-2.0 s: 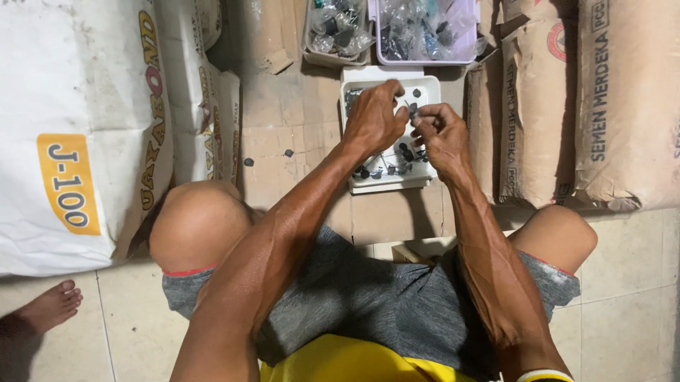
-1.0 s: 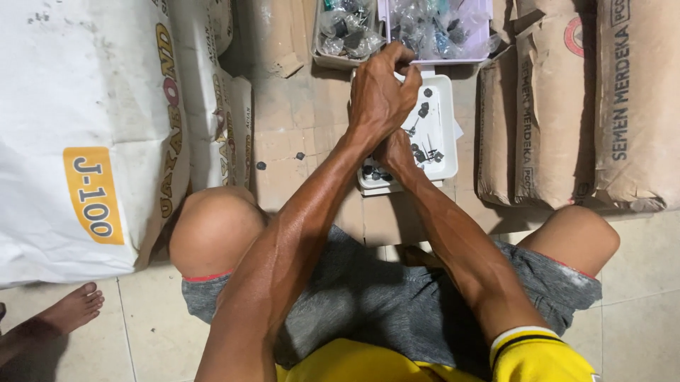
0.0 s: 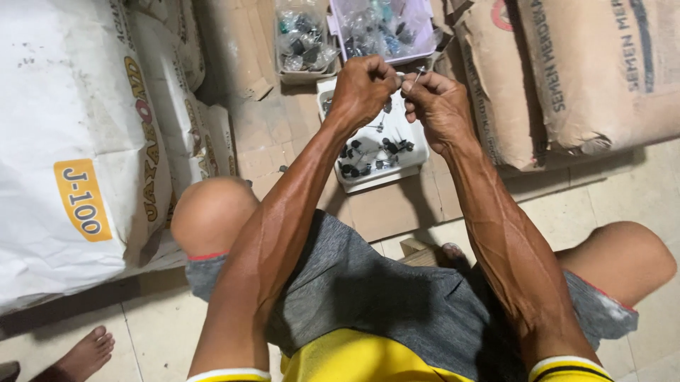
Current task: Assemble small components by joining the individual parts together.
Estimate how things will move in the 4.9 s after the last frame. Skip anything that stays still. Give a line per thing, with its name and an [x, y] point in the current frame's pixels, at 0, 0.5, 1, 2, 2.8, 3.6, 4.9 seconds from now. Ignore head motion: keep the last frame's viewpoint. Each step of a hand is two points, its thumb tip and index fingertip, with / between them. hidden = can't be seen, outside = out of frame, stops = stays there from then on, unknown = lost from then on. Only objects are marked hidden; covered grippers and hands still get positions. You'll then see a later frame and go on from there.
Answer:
nail with black cap: [418, 76] [475, 79] [391, 98] [361, 131] hidden hidden hidden
nail with black cap: hidden hidden hidden hidden hidden [359, 151] [342, 128]
left hand: [394, 82]/[393, 84] [445, 70]/[445, 74] [373, 104]/[374, 101] [352, 133]/[357, 133] [324, 117]/[327, 117] [330, 129]/[327, 135] [331, 123]/[332, 117]
right hand: [402, 84]/[409, 86] [458, 84]/[486, 69] [397, 92]/[403, 79] [362, 135]/[361, 122] [364, 165]/[362, 166] [347, 149]/[346, 147] [347, 137]/[346, 135]

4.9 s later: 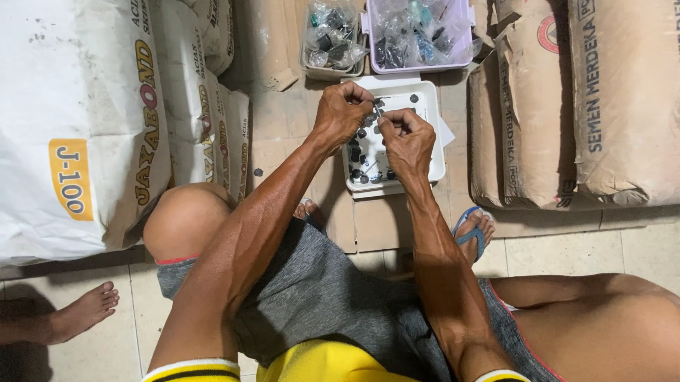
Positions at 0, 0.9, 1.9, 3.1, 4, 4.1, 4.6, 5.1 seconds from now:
nail with black cap: hidden hidden hidden [403, 129] [393, 138] stops
left hand: [369, 105]/[371, 99] [373, 122]/[378, 117] [386, 106]/[381, 104] [396, 126]/[396, 126] [384, 141]/[392, 138] stops
right hand: [383, 121]/[382, 118] [390, 125]/[393, 119] [361, 150]/[359, 153] [410, 138]/[408, 128] [395, 150]/[392, 150] [395, 148]/[391, 148] [398, 149]/[396, 152] [402, 145]/[399, 138]

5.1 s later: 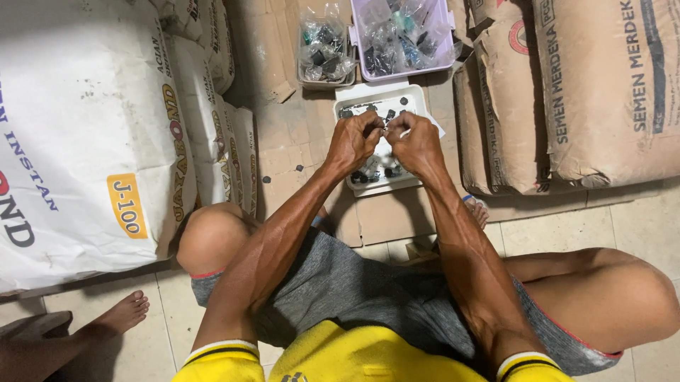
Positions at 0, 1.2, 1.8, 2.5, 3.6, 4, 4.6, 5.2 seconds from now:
left hand: [378, 131]/[384, 129] [373, 115]/[372, 104] [369, 122]/[370, 110] [376, 120]/[376, 118] [375, 127]/[378, 129] [379, 129]/[385, 131] [358, 79]/[362, 75] [367, 91]/[370, 85]
right hand: [391, 134]/[389, 128] [363, 160]/[363, 160] [379, 139]/[382, 138] [383, 138]/[386, 138] [380, 121]/[387, 131] [398, 109]/[392, 132] [394, 170]/[391, 163] [348, 143]/[347, 148]

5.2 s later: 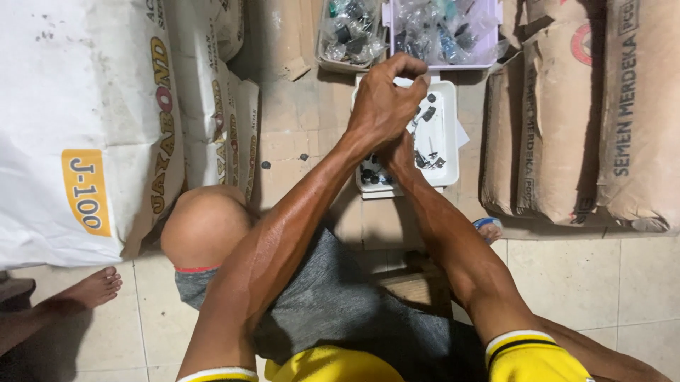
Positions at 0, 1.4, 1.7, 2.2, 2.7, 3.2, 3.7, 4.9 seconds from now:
nail with black cap: hidden [433, 115] [420, 122] [421, 122] [419, 122] [423, 134] hidden hidden
left hand: [424, 80]/[427, 74] [416, 111]/[416, 106] [414, 112]/[415, 106] [409, 114]/[417, 114] [411, 113]/[416, 119] [418, 129]/[423, 137] [421, 121]/[418, 121] [595, 71]/[580, 90]
right hand: [375, 132]/[373, 137] [437, 117]/[434, 120] [422, 129]/[417, 130] [423, 131]/[424, 129] [418, 137]/[419, 118] [426, 133]/[427, 136] [430, 167]/[426, 155] [493, 140]/[488, 138]

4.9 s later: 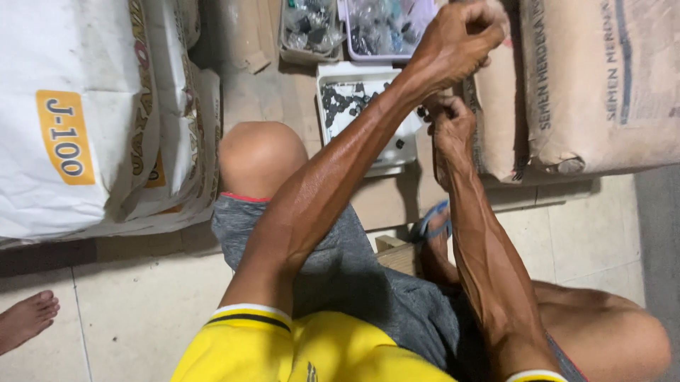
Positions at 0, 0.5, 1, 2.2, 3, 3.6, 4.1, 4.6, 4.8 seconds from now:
nail with black cap: [424, 111] [412, 137] hidden hidden hidden hidden hidden hidden hidden
nail with black cap: hidden hidden hidden hidden [374, 110] [367, 91] [365, 97] [364, 94] [368, 99]
left hand: [502, 24]/[493, 40] [444, 70]/[442, 78] [357, 120]/[359, 116] [350, 134]/[340, 128] [379, 97]/[379, 100] [364, 98]/[356, 95] [361, 104]/[360, 100] [365, 94]/[365, 95] [364, 101]/[369, 97]
right hand: [435, 107]/[430, 106] [412, 121]/[412, 128] [332, 149]/[325, 144] [321, 151]/[329, 155] [392, 102]/[397, 77] [385, 93]/[376, 84] [381, 94]/[368, 90] [372, 98]/[359, 79] [369, 107]/[362, 91]

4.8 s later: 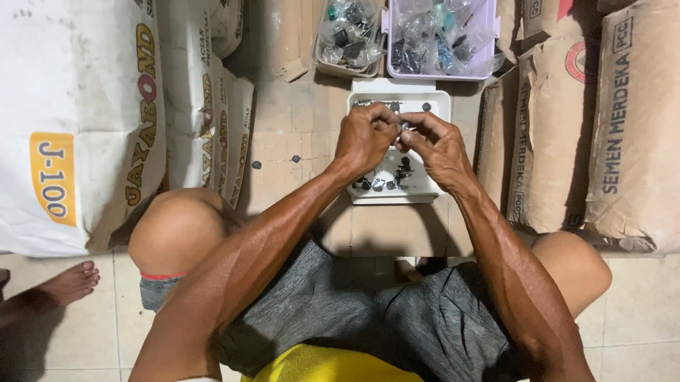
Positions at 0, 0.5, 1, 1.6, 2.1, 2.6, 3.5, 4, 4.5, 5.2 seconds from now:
nail with black cap: hidden hidden hidden hidden hidden [405, 135] [396, 140] [392, 145] hidden hidden
left hand: [397, 129]/[404, 125] [387, 126]/[386, 116] [399, 108]/[396, 100] [431, 101]/[434, 96] [419, 110]/[420, 105] [397, 140]/[401, 131] [383, 131]/[390, 125] [386, 143]/[397, 143] [390, 110]/[387, 99] [412, 98]/[407, 91]
right hand: [402, 136]/[397, 117] [405, 162]/[398, 151] [413, 166]/[410, 158] [401, 149]/[403, 159] [409, 157]/[407, 157] [399, 142]/[405, 139] [402, 156]/[394, 147] [389, 153]/[389, 138] [396, 176]/[386, 173] [414, 157]/[411, 142]

